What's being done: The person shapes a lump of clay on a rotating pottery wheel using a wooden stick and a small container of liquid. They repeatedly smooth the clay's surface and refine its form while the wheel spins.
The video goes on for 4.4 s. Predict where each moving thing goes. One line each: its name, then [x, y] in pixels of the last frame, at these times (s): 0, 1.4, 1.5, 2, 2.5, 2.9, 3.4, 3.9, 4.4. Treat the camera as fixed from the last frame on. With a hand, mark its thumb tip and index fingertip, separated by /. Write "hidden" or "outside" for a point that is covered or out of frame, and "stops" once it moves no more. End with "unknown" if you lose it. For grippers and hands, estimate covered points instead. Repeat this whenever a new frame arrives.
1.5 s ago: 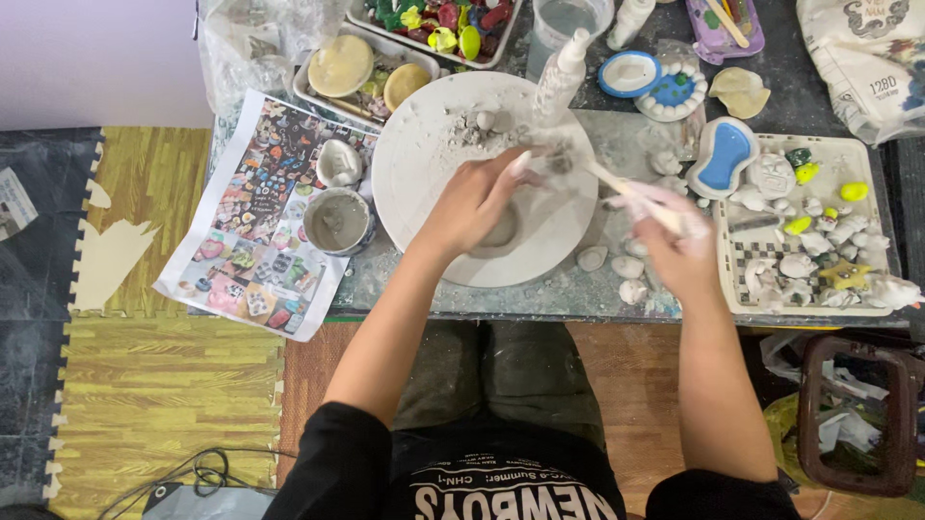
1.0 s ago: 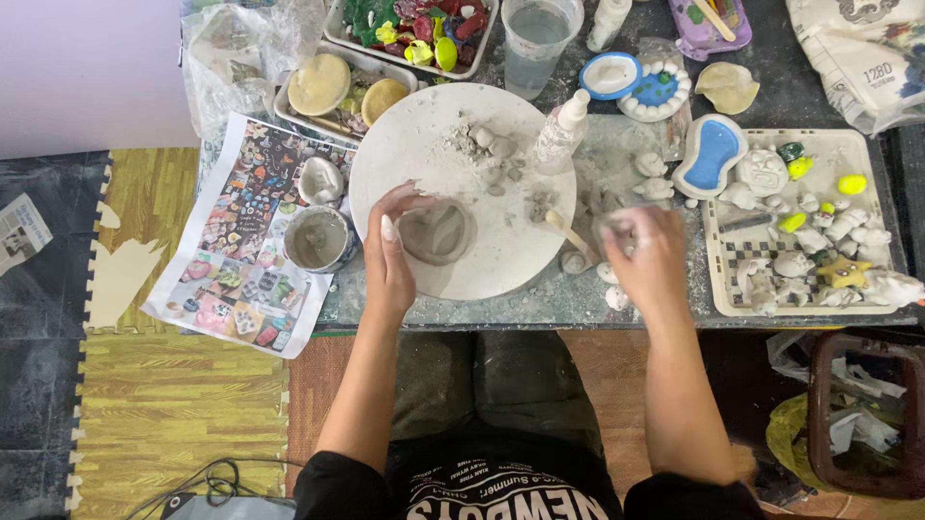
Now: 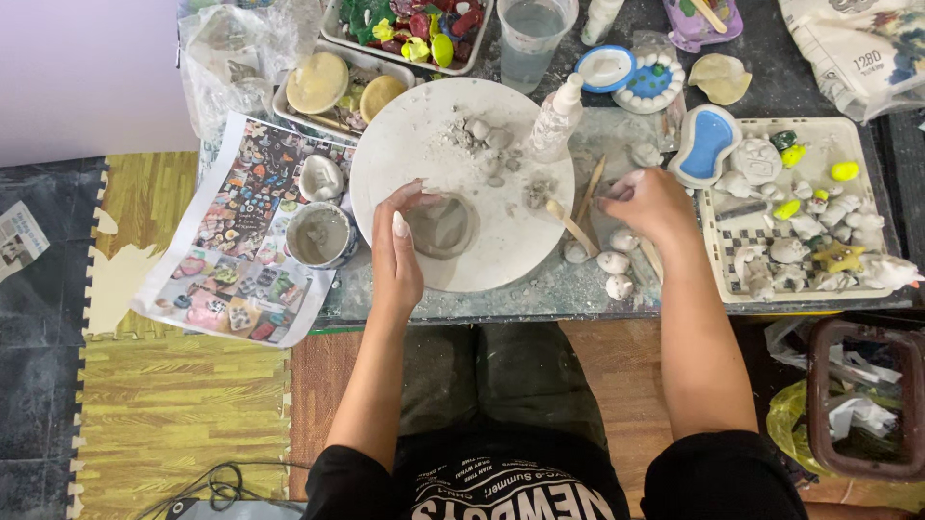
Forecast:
thin pointed wooden stick: [590, 191] [642, 183] [635, 187] [591, 219] [673, 220] [620, 232] [593, 196] [609, 198] [627, 235]
flat wooden modeling tool: [572, 227] [572, 227] [572, 227] [572, 227] [572, 227] [588, 219] [531, 188] [531, 194] [516, 208]
left hand: [398, 217]/[415, 186] [407, 234]/[425, 200] [412, 232]/[426, 201] [522, 277]/[521, 260] [452, 262]/[454, 233] [426, 245]/[422, 227] [408, 241]/[397, 217] [436, 256]/[403, 214] [440, 270]/[397, 219]
right hand: [597, 209]/[613, 203] [667, 170]/[647, 169] [662, 175]/[643, 172] [611, 211]/[599, 210] [663, 205]/[655, 204] [594, 241]/[607, 235] [553, 215]/[568, 203] [556, 215]/[585, 220] [652, 198]/[614, 224]

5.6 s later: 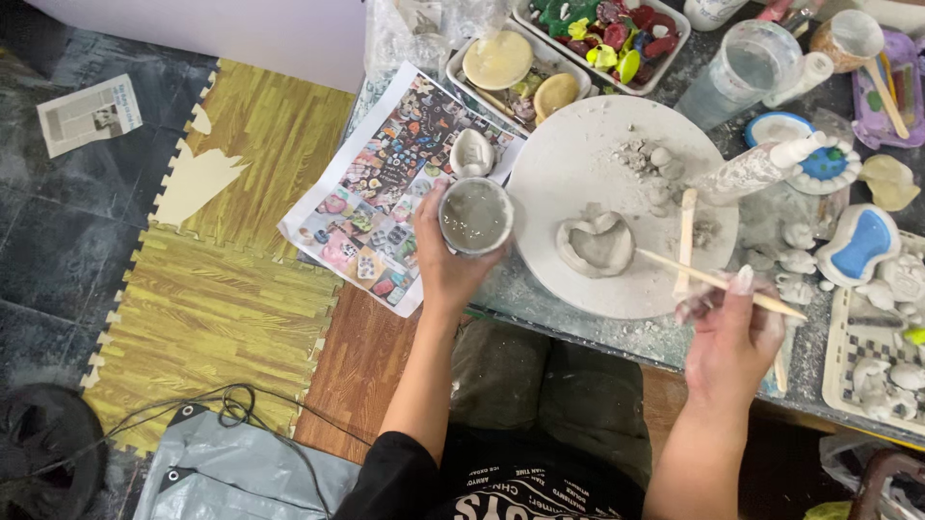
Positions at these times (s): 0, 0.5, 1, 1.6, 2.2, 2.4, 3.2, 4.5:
thin pointed wooden stick: [720, 283] [663, 308] [662, 289] [639, 291] [644, 282] [686, 279] [742, 279] [750, 286]
small cup of gray clay slip: [474, 217] [545, 252] [558, 255] [563, 264] [557, 257] [489, 222] [447, 198] [447, 198]
heart-shaped gray clay dish: [596, 244] [596, 244] [596, 244] [596, 244] [596, 244] [596, 244] [596, 244] [664, 237]
left hand: [507, 241]/[441, 185] [558, 289]/[517, 210] [562, 295]/[535, 212] [565, 300]/[547, 224] [561, 295]/[536, 219] [529, 251]/[456, 187] [531, 247]/[522, 201] [669, 278]/[655, 189]
right hand: [745, 278]/[722, 284] [662, 309]/[671, 308] [669, 293]/[668, 285] [626, 292]/[633, 283] [680, 269]/[659, 280] [722, 270]/[698, 283] [777, 278]/[762, 285] [745, 282]/[752, 286]

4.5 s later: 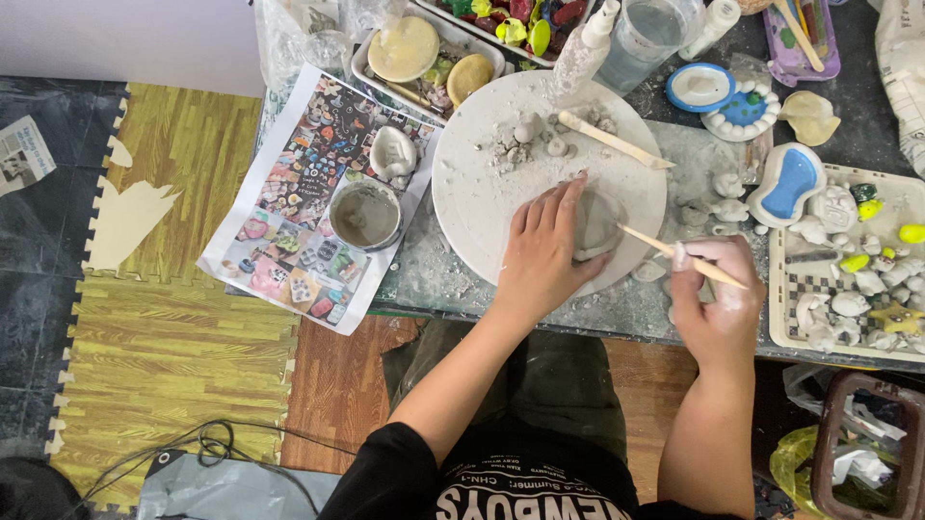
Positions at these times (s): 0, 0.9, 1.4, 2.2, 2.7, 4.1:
thin pointed wooden stick: [682, 257] [684, 232] [696, 203] [631, 204] stops
flat wooden modeling tool: [614, 142] [614, 142] [614, 142] [625, 159] [717, 172] [641, 201]
left hand: [607, 258]/[577, 172] [606, 256]/[574, 172] [606, 259]/[575, 171] [578, 274]/[564, 167] [575, 273]/[560, 167] [594, 275]/[573, 163]
right hand: [678, 253]/[685, 256] [679, 221]/[687, 222] [688, 194]/[695, 194] [651, 183]/[659, 165] [740, 194]/[719, 180] [638, 198]/[636, 197]

